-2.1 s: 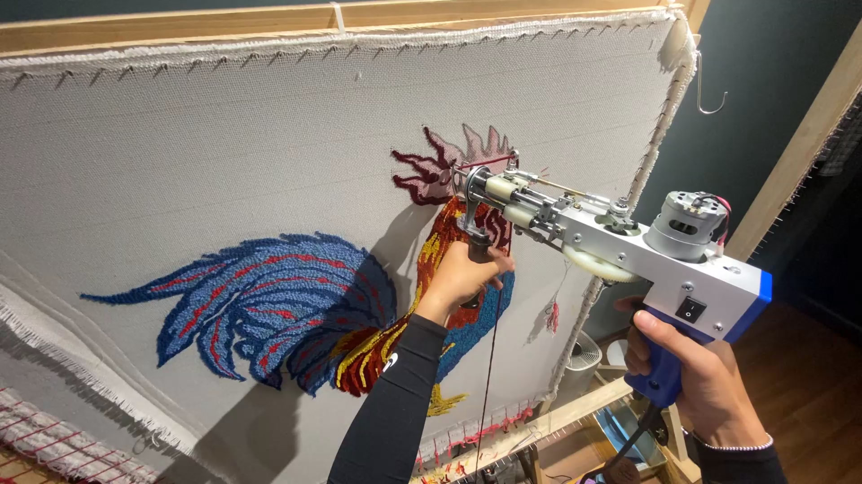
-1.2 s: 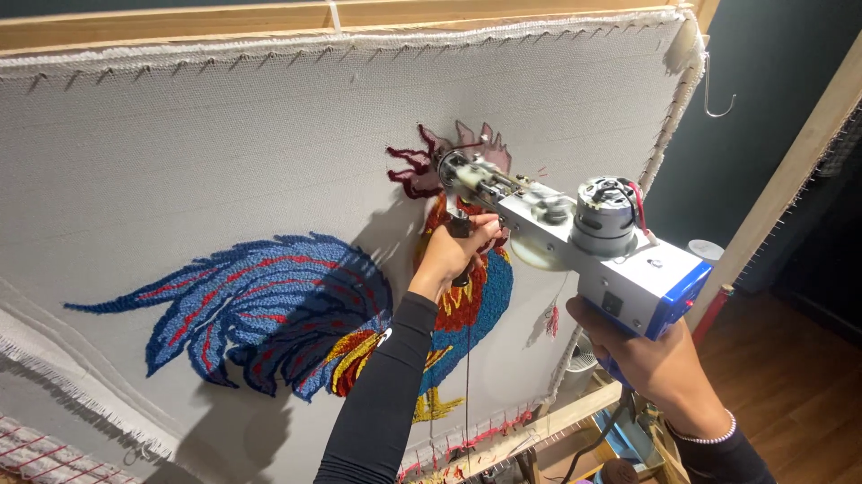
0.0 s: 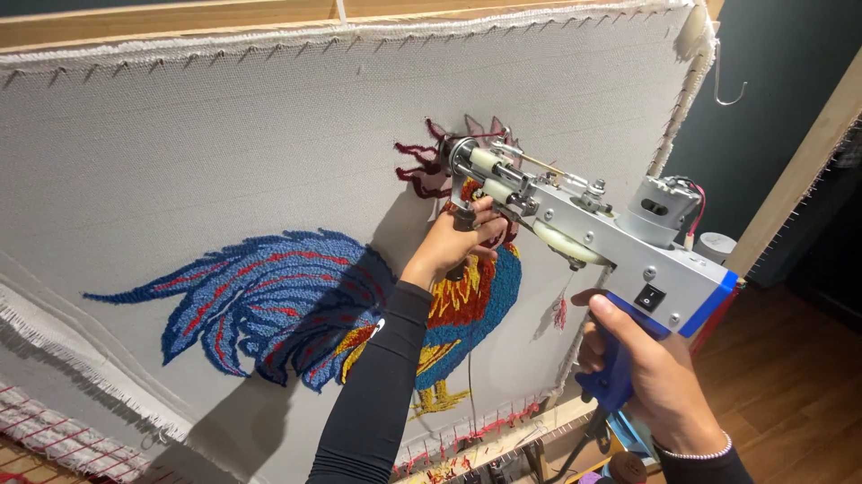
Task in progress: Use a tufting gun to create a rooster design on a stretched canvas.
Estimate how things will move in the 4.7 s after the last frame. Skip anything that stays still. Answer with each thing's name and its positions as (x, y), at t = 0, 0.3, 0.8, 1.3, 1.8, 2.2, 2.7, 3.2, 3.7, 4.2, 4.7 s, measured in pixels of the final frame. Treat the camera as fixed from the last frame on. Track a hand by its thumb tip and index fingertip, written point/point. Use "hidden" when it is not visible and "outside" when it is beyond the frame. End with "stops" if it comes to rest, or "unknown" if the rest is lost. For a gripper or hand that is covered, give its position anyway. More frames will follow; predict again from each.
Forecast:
white and blue tufting gun: (603, 242) (639, 258) (641, 259) (623, 244) (586, 236) (588, 240) (624, 248) (657, 257) (670, 265) stops
left hand: (500, 222)/(495, 199) (519, 234)/(529, 233) (525, 250)/(526, 248) (518, 241)/(519, 236) (493, 220)/(497, 223) (498, 219)/(500, 214) (501, 236)/(514, 230) (503, 203)/(504, 218) (448, 163)/(443, 161) (460, 176)/(445, 171) (457, 179)/(452, 186)
right hand: (600, 303)/(593, 311) (648, 328)/(641, 332) (651, 329)/(642, 334) (631, 314)/(622, 320) (580, 295)/(563, 306) (581, 299)/(580, 308) (633, 316)/(628, 318) (671, 336)/(642, 324) (681, 344)/(649, 331) (674, 345)/(648, 340) (676, 346)/(660, 347)

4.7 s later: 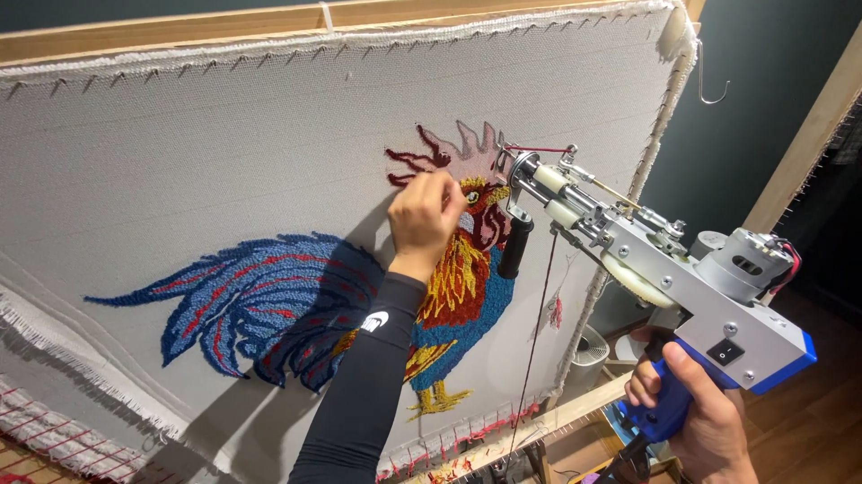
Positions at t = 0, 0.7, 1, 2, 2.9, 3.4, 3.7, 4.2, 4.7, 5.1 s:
white and blue tufting gun: (663, 266) (660, 271) (663, 274) (653, 280) (653, 270) (663, 274) (663, 267) (651, 250) stops
left hand: (454, 183)/(449, 191) (456, 155)/(448, 152) (447, 152)/(445, 155) (452, 210)/(439, 189) (533, 267)/(538, 254) (535, 260)/(539, 263) (536, 262)/(534, 268) (533, 247)/(533, 251) stops
right hand: (675, 348)/(660, 349) (675, 351)/(650, 347) (677, 353)/(640, 345) (670, 358)/(636, 350) (682, 344)/(656, 337) (692, 348)/(650, 343) (689, 341)/(651, 338) (674, 323)/(635, 317) (670, 317)/(632, 314) (678, 318)/(652, 318)

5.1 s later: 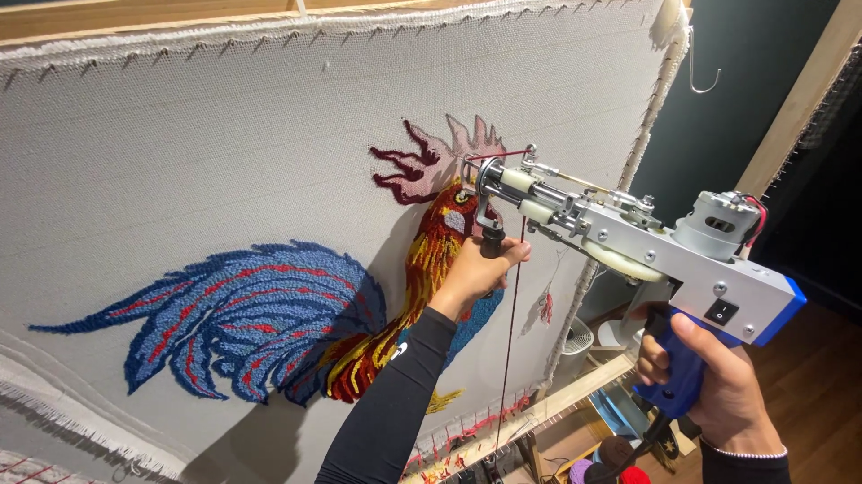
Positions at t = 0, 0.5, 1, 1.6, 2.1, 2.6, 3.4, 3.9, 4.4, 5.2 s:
white and blue tufting gun: (652, 249) (639, 239) (571, 232) (567, 231) (579, 227) (569, 230) (562, 225) (541, 217) (542, 202) (553, 197)
left hand: (526, 247)/(526, 250) (524, 239)/(522, 242) (499, 218)/(501, 214) (500, 215)/(499, 206) (500, 213)/(501, 205) (497, 212)/(500, 208) (489, 201)/(495, 212) (480, 192)/(488, 213) (481, 185)/(484, 183) (481, 180)/(488, 194)
right hand: (682, 320)/(654, 319) (663, 307)/(630, 305) (608, 314)/(615, 294) (610, 316)/(610, 266) (600, 310)/(593, 288) (602, 317)/(597, 289) (584, 307)/(587, 283) (601, 306)/(599, 262) (589, 295)/(597, 259) (587, 289)/(594, 259)

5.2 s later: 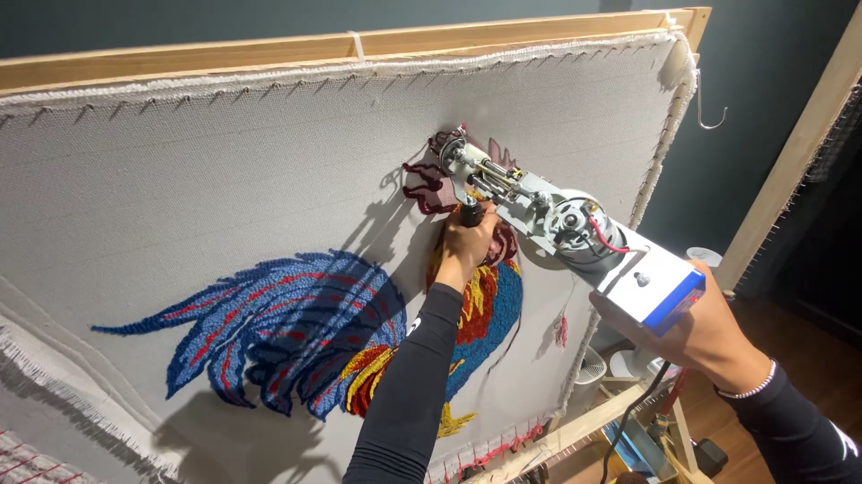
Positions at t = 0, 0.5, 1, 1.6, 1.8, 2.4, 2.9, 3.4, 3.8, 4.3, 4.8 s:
white and blue tufting gun: (563, 223) (559, 229) (579, 221) (589, 215) (611, 222) (691, 233) (677, 273) (670, 272) (669, 269) (640, 257) (608, 260)
left hand: (493, 207)/(499, 221) (491, 207)/(496, 223) (469, 225)/(468, 213) (495, 193)/(505, 212) (500, 210)/(510, 203) (535, 237)/(542, 236) (545, 270)/(553, 273) (540, 267)/(551, 270) (538, 270)/(546, 276) (532, 252)/(538, 258) (508, 241)/(511, 241)
right hand: (598, 308)/(604, 280) (605, 322)/(611, 287) (606, 309)/(612, 278) (611, 303)/(618, 266) (629, 300)/(623, 267) (722, 319)/(677, 298) (700, 343)/(671, 331) (696, 346)/(669, 336) (693, 340)/(662, 328) (663, 328)/(642, 320) (617, 327)/(618, 343)

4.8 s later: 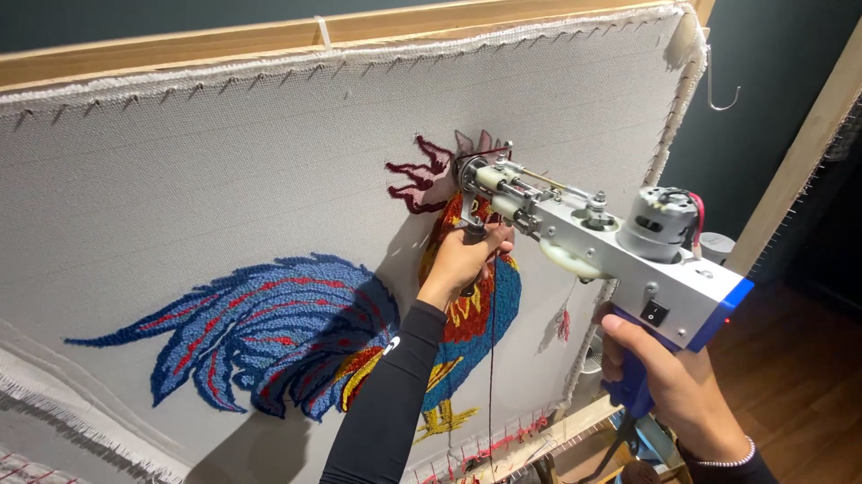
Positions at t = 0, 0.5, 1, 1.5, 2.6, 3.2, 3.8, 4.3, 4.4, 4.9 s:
white and blue tufting gun: (606, 250) (611, 248) (609, 250) (598, 254) (599, 233) (606, 229) (611, 216) (581, 219) (584, 217) (696, 241)
left hand: (503, 230)/(507, 230) (494, 227)/(495, 234) (495, 226)/(491, 239) (495, 217)/(498, 219) (495, 202)/(503, 209) (495, 204)/(504, 200) (493, 194)/(503, 191) (492, 190)/(500, 185) (495, 191)/(503, 192) (539, 242)/(561, 218)
right hand: (612, 322)/(613, 339) (613, 312)/(588, 321) (606, 316)/(584, 322) (591, 322)/(596, 340) (611, 319)/(615, 303) (615, 310)/(623, 305) (615, 299)/(627, 300) (620, 314)/(619, 279) (616, 307)/(623, 268) (724, 337)/(687, 306)

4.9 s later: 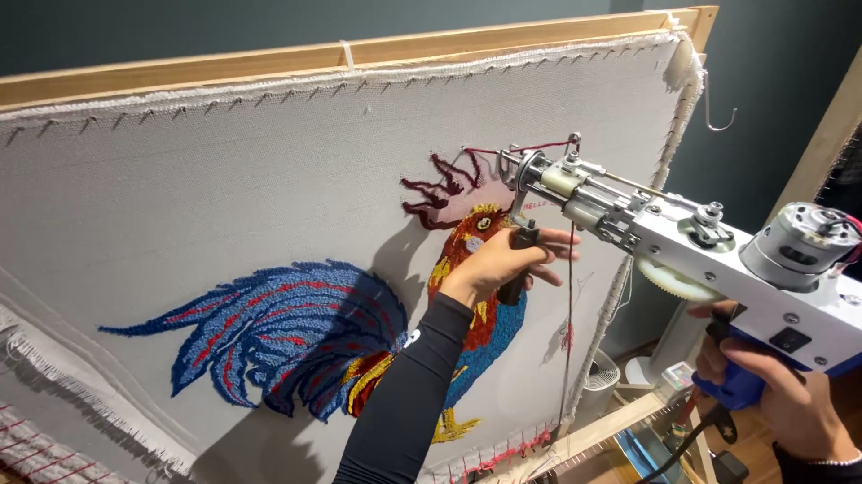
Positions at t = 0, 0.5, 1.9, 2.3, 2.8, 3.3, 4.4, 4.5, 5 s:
white and blue tufting gun: (703, 255) (711, 283) (681, 307) (684, 306) (685, 296) (686, 291) (633, 276) stops
left hand: (550, 254)/(571, 232) (571, 266)/(568, 269) (556, 279)/(542, 256) (560, 288)/(558, 292) (555, 286)/(553, 296) (557, 288)/(557, 293) (527, 250)/(523, 252) (525, 250)/(519, 255) (522, 251)/(516, 255)
right hand: (733, 350)/(696, 319) (732, 373)/(690, 338) (707, 377)/(663, 357) (715, 374)/(666, 356) (723, 367)/(670, 352) (722, 363)/(675, 357) (651, 338)/(624, 341) stops

